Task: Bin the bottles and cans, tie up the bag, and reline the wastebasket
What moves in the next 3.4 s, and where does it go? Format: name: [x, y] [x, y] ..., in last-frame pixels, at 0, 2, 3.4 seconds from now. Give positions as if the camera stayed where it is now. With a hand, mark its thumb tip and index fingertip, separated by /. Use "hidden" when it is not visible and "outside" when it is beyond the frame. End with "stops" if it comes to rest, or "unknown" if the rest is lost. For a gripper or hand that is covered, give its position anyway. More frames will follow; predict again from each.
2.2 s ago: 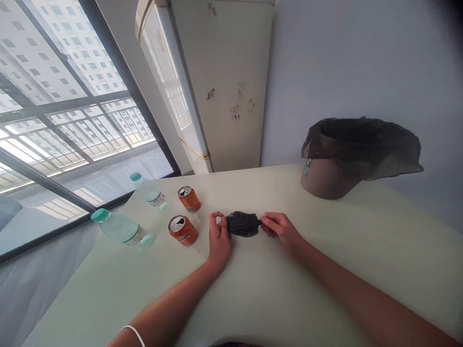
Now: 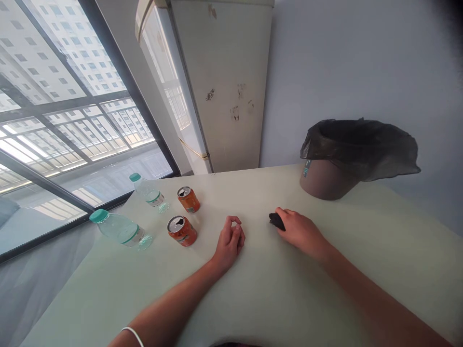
folded black trash bag: [278, 222] hidden [401, 275]
mauve plastic wastebasket: [336, 167] [336, 167] [262, 187]
translucent black bin liner: [359, 148] [359, 148] [272, 162]
left hand: [239, 224]/[240, 227] [239, 228]/[237, 238] [247, 283]/[228, 273]
right hand: [283, 227]/[280, 224] [388, 212]/[399, 189] [277, 183]/[276, 178]

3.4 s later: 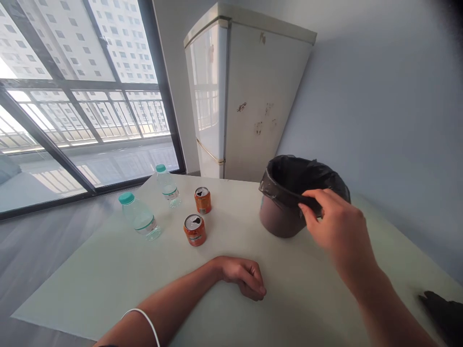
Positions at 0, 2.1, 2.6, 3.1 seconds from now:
clear bottle with teal cap: [142, 218] [136, 216] [200, 202] [310, 179]
mauve plastic wastebasket: [289, 202] [256, 212] stops
translucent black bin liner: [302, 181] [276, 202] stops
left hand: [269, 293]/[242, 280] [270, 263]/[245, 270] stops
right hand: [307, 202]/[304, 197] [129, 214]/[124, 205] unknown

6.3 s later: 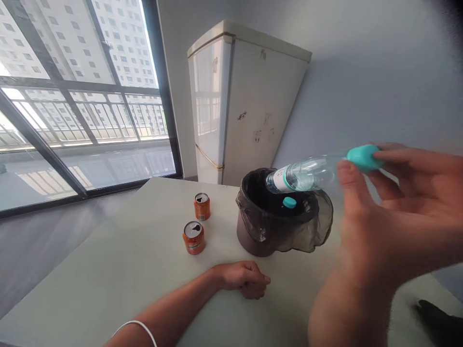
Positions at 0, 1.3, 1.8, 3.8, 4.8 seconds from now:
clear bottle with teal cap: [315, 174] [251, 199] stops
orange soda can: [194, 237] [194, 237] [194, 237] [268, 172] hidden
right hand: [350, 177]/[372, 143] [271, 184]/[262, 186] [255, 190]/[246, 190] [277, 179]/[300, 149] [201, 222]/[199, 227]

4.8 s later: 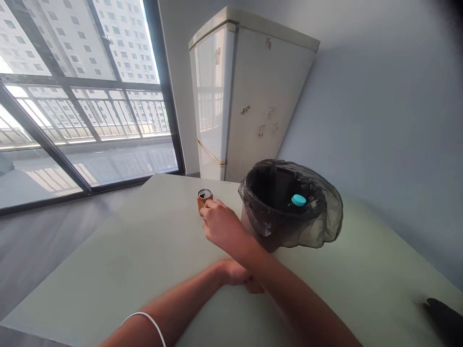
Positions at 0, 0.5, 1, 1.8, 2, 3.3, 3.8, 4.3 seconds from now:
orange soda can: [205, 201] [204, 203] [204, 204] [195, 215] [202, 202] [281, 203] stops
translucent black bin liner: [289, 203] [289, 203] [289, 203] [289, 203] [289, 203] [289, 203] [285, 195] [281, 186]
right hand: [205, 219]/[203, 223] [218, 215]/[205, 207] [217, 213]/[205, 211] [214, 225]/[200, 228] [234, 215]/[209, 210] [347, 185]/[344, 186] unknown

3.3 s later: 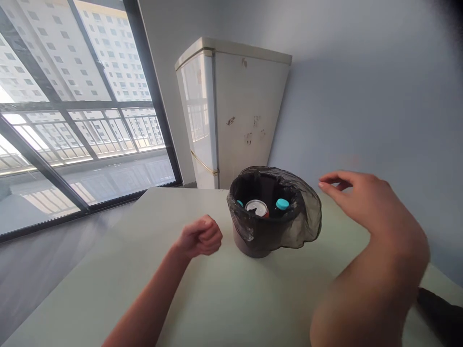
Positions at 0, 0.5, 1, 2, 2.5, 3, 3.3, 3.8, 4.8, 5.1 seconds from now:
translucent black bin liner: [274, 204] [268, 198] [263, 192] [256, 191] [252, 196] [250, 197] [251, 204] stops
left hand: [215, 221]/[203, 237] [228, 193]/[226, 205] [206, 171]/[203, 181] [227, 182]/[221, 155] [223, 172]/[229, 166] [240, 182]/[238, 183] [246, 185]/[245, 184] [247, 189]/[256, 191] [241, 180]/[248, 184] [243, 181]/[248, 186]

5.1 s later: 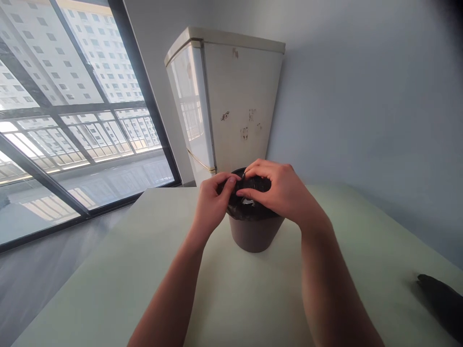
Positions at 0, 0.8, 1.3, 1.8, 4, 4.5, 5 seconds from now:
folded black trash bag: [442, 303] [442, 303] [442, 303] [442, 303] [442, 303] [398, 288] [377, 281]
translucent black bin liner: [250, 200] [253, 193] [256, 194] [252, 191] hidden [366, 272] [366, 272]
left hand: [238, 177]/[243, 181] [219, 174]/[222, 171] [216, 180]/[219, 179] [222, 175]/[223, 173] [234, 193]/[231, 191] [233, 194]/[231, 191] [240, 189]/[244, 196]
right hand: [240, 190]/[244, 186] [267, 175]/[271, 186] [276, 179]/[277, 178] [260, 182]/[259, 189] unknown

